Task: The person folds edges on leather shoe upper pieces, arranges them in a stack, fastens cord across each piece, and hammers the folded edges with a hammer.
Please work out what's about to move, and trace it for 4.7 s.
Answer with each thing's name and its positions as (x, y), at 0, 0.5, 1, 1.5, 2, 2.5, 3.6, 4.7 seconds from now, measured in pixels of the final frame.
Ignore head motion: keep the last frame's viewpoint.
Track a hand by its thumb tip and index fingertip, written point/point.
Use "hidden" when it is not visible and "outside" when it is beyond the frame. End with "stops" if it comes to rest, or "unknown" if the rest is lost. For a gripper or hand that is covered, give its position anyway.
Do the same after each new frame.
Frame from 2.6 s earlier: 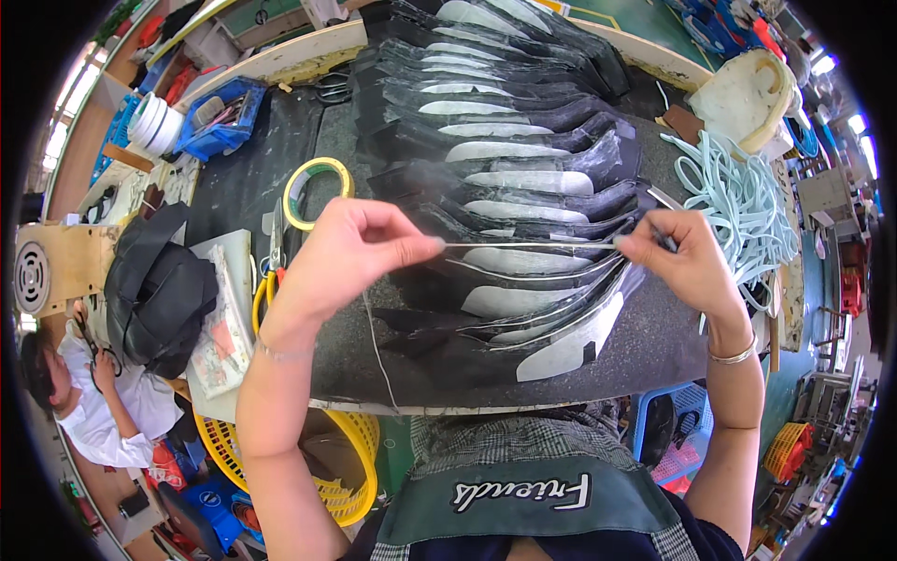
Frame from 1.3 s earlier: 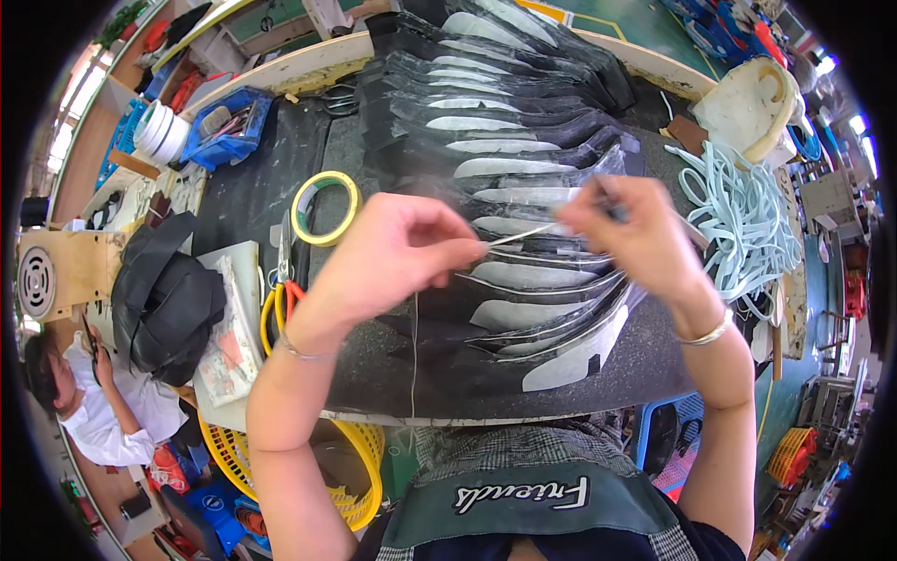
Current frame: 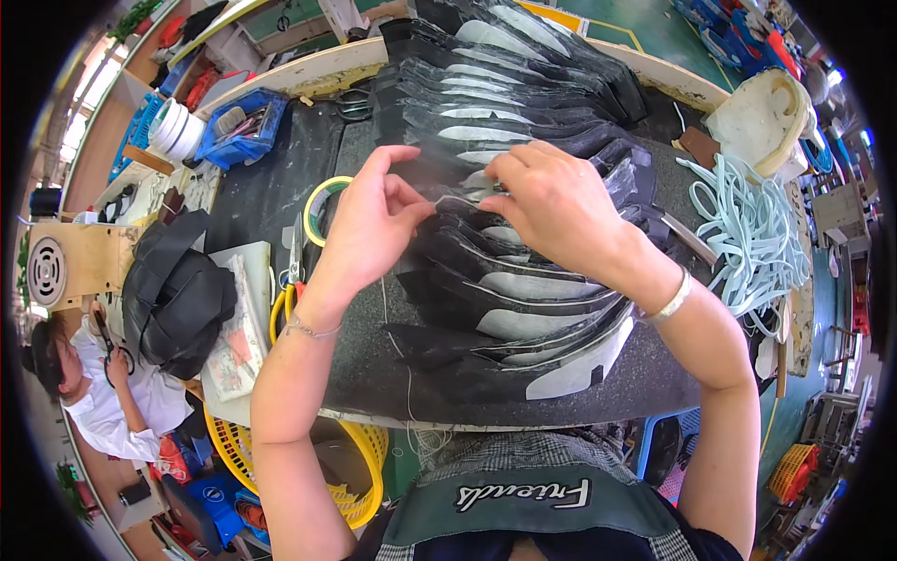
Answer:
thin white cord: (454, 199) (464, 233) (547, 252) (482, 235) (452, 230) (515, 217) (529, 172) (525, 196)
small thread snips: (500, 188) (516, 206) (653, 261) (646, 239) (636, 212) (622, 182) (652, 166) (646, 167)
left hand: (425, 210)/(416, 159) (448, 229)/(440, 176) (477, 246)/(460, 248) (452, 232)/(441, 223) (439, 236)/(437, 236) (466, 237)/(458, 226) (442, 209)/(434, 188) (442, 195)/(426, 192)
right hand: (488, 203)/(498, 184) (484, 217)/(501, 193) (618, 265)/(638, 272) (553, 246)/(570, 219) (492, 235)/(485, 223) (575, 202)/(589, 214) (617, 168)/(631, 187) (610, 177)/(636, 162)

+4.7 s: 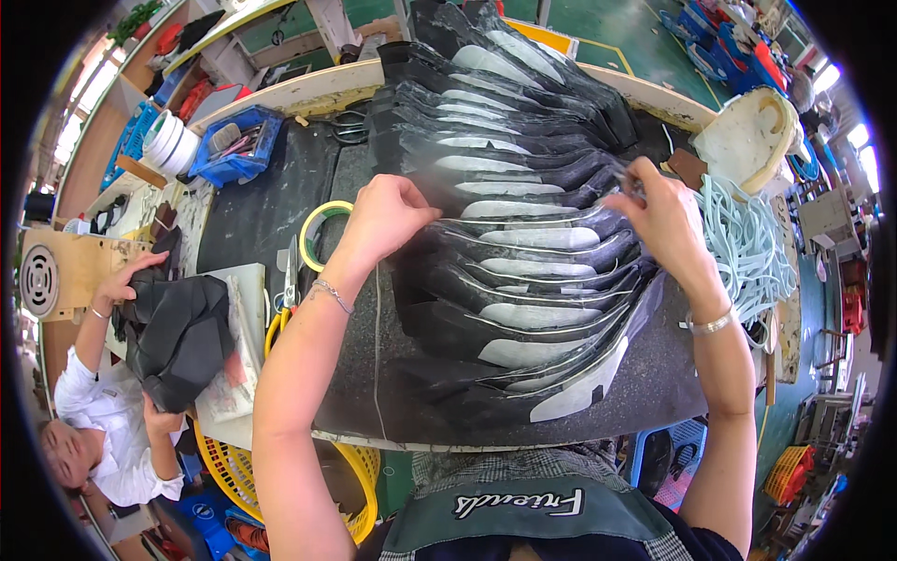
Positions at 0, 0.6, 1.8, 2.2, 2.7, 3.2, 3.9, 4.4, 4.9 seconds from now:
thin white cord: (516, 222) (417, 216) (444, 191) (418, 183) (498, 183) (504, 172) (415, 162) (536, 94) (504, 127)
small thread snips: (634, 191) hidden hidden (437, 170) (592, 157) (597, 152) (425, 159) (653, 55) (556, 104)
left hand: (434, 221)/(418, 217) (405, 224)/(402, 222) (413, 190)/(403, 176) (400, 191)/(389, 161) (427, 183)/(416, 187) (427, 163)/(408, 154) (397, 160)/(383, 144) (442, 137)/(456, 151) (494, 122)/(487, 130)
right hand: (599, 202)/(625, 186) (459, 217)/(458, 208) (527, 180)/(548, 158) (450, 184)/(460, 170) (570, 179)/(590, 197) (573, 169)/(593, 177) (432, 171)/(445, 149) (609, 65)/(601, 68) (504, 144)/(497, 120)

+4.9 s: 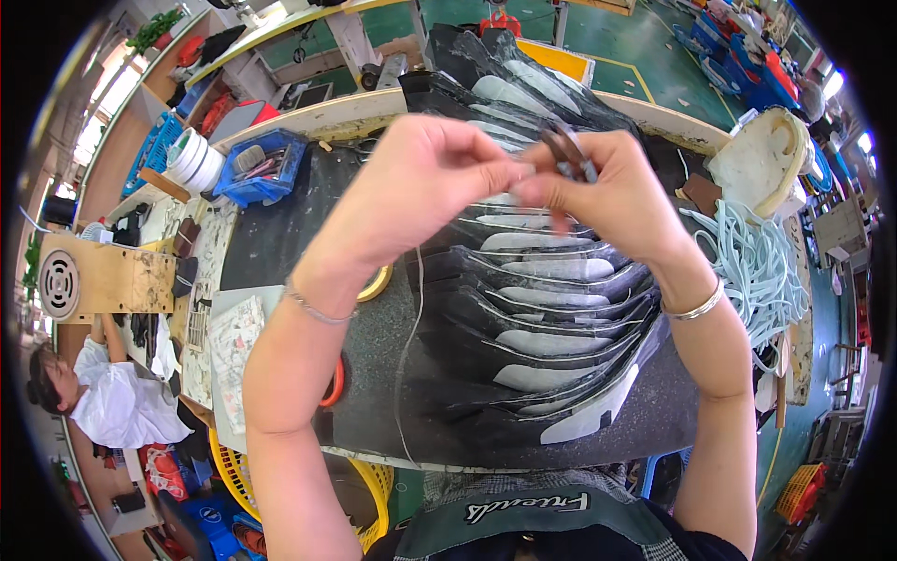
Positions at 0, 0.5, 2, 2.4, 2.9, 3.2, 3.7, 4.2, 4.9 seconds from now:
thin white cord: (521, 174) (359, 434) (429, 166) (497, 174) (288, 185) (500, 155) (502, 171) (429, 164) (480, 147)
small thread snips: (569, 151) hidden (464, 152) (565, 154) outside (596, 141) (593, 159) (582, 153) (562, 145)
left hand: (512, 169)/(506, 176) outside (413, 179)/(410, 177) (452, 189)/(443, 198) unknown

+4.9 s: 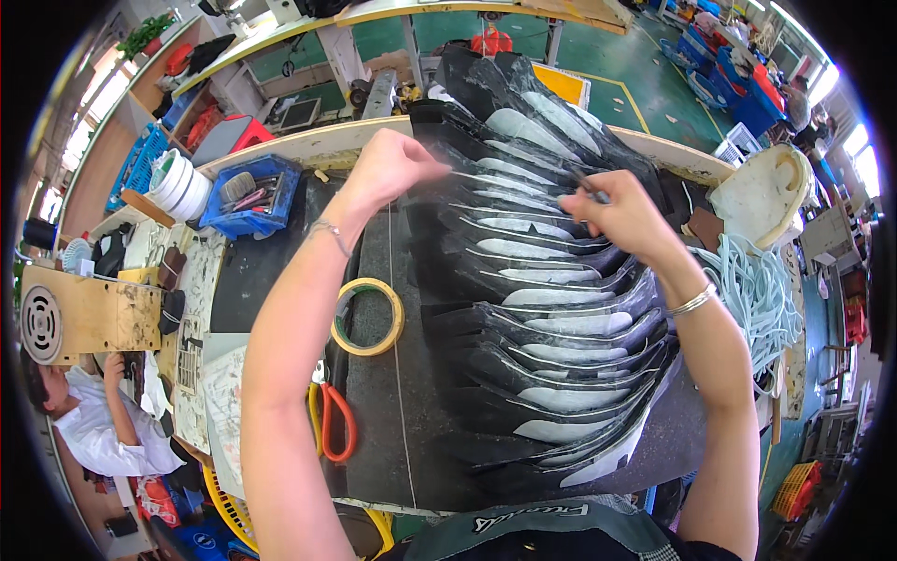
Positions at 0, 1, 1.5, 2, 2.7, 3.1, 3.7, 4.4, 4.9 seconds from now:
thin white cord: (505, 187) (516, 204) (512, 209) (456, 191) (450, 188) (528, 191) (237, 298) (508, 225) (525, 168)
small thread snips: (591, 189) (596, 208) (584, 214) hidden hidden (597, 133) (747, 59) (671, 166) (629, 169)
left hand: (448, 169)/(435, 174) (454, 199)/(452, 189) (455, 199)/(452, 188) (435, 185)/(434, 156) (438, 187)/(427, 156) (481, 226)/(499, 242) outside (320, 240)/(364, 180) (456, 146)/(456, 165)
right hand: (563, 202)/(577, 218) (576, 214)/(585, 213) (566, 223)/(581, 228) (489, 195)/(501, 176) (472, 190)/(481, 178) (557, 141)/(572, 158) outside (639, 177)/(657, 204) (596, 178)/(614, 204)

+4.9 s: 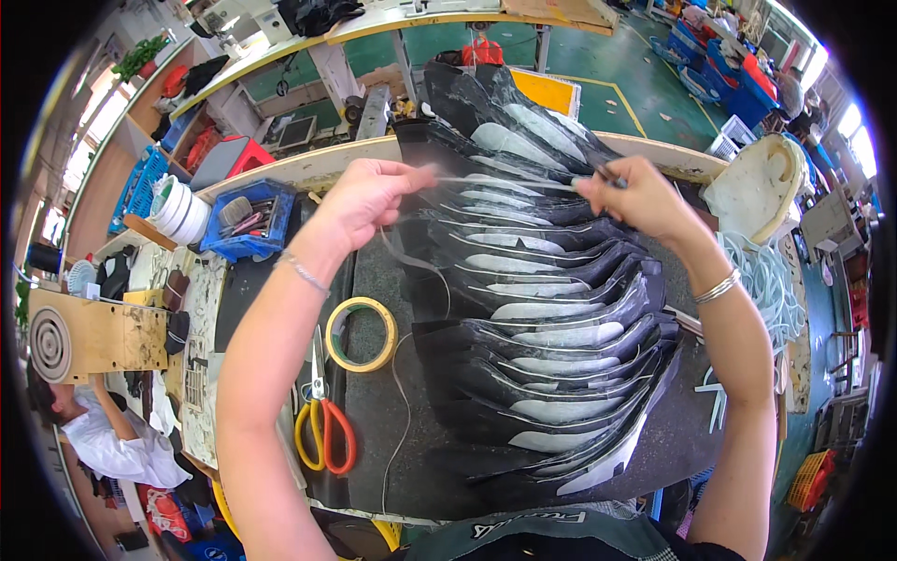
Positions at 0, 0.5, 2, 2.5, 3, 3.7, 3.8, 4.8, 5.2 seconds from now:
thin white cord: (505, 182) (496, 205) (536, 180) (513, 162) (454, 145) (486, 147) (514, 154) (412, 187) (464, 105)
small thread snips: (610, 175) (575, 204) (621, 154) (601, 184) (581, 162) (543, 127) (616, 111) (561, 130) hidden
left hand: (435, 166)/(438, 184) (437, 203)/(431, 198) (484, 197)/(477, 200) (452, 151)/(453, 127) (425, 139)/(432, 96) (462, 170)/(464, 156) (479, 184)/(484, 188) (450, 98)/(475, 73) (443, 102)/(430, 56)
right hand: (576, 187)/(598, 211) (554, 217)/(573, 226) (584, 165)/(597, 180) (577, 188)/(591, 198) (529, 166)/(555, 165) (511, 137)/(526, 141) (578, 116)/(590, 124) (542, 142)/(569, 130) (497, 111)/(501, 98)

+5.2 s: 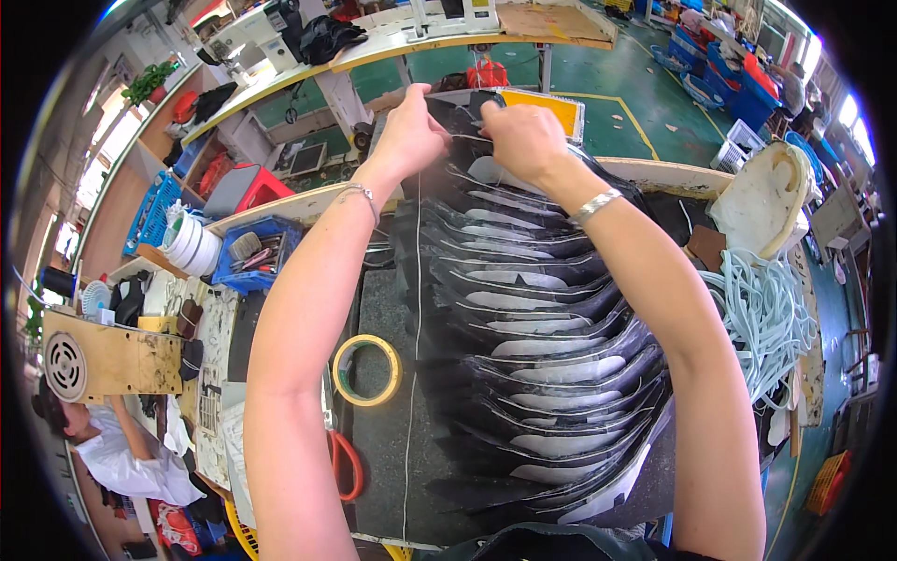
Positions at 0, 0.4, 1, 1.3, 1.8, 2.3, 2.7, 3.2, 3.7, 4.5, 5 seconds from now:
thin white cord: (462, 137) (468, 130) (431, 217) (467, 166) (497, 191) (508, 203) (514, 202) (450, 180) (460, 175) (539, 67) (553, 148)
small thread snips: hidden hidden hidden (501, 132) (581, 204) (579, 208) hidden hidden hidden (679, 117) (631, 187)
left hand: (441, 136)/(427, 89) (453, 132)/(437, 88) (458, 138)/(441, 96) (490, 161)/(465, 121) (440, 173)/(432, 173) (457, 189)/(436, 186) (452, 180)/(439, 175) (437, 182)/(430, 171) (449, 185)/(425, 162) (419, 45)/(423, 46) (488, 112)/(483, 103)
right hand: (495, 143)/(499, 129) (496, 137)/(494, 125) (495, 130)/(494, 122) (488, 133)/(500, 129) (555, 211)/(572, 214) (563, 220)/(583, 214) (584, 219)/(611, 204) (477, 191)/(476, 177) (484, 179)/(497, 170) (640, 110)/(650, 133) (614, 191)/(624, 201)

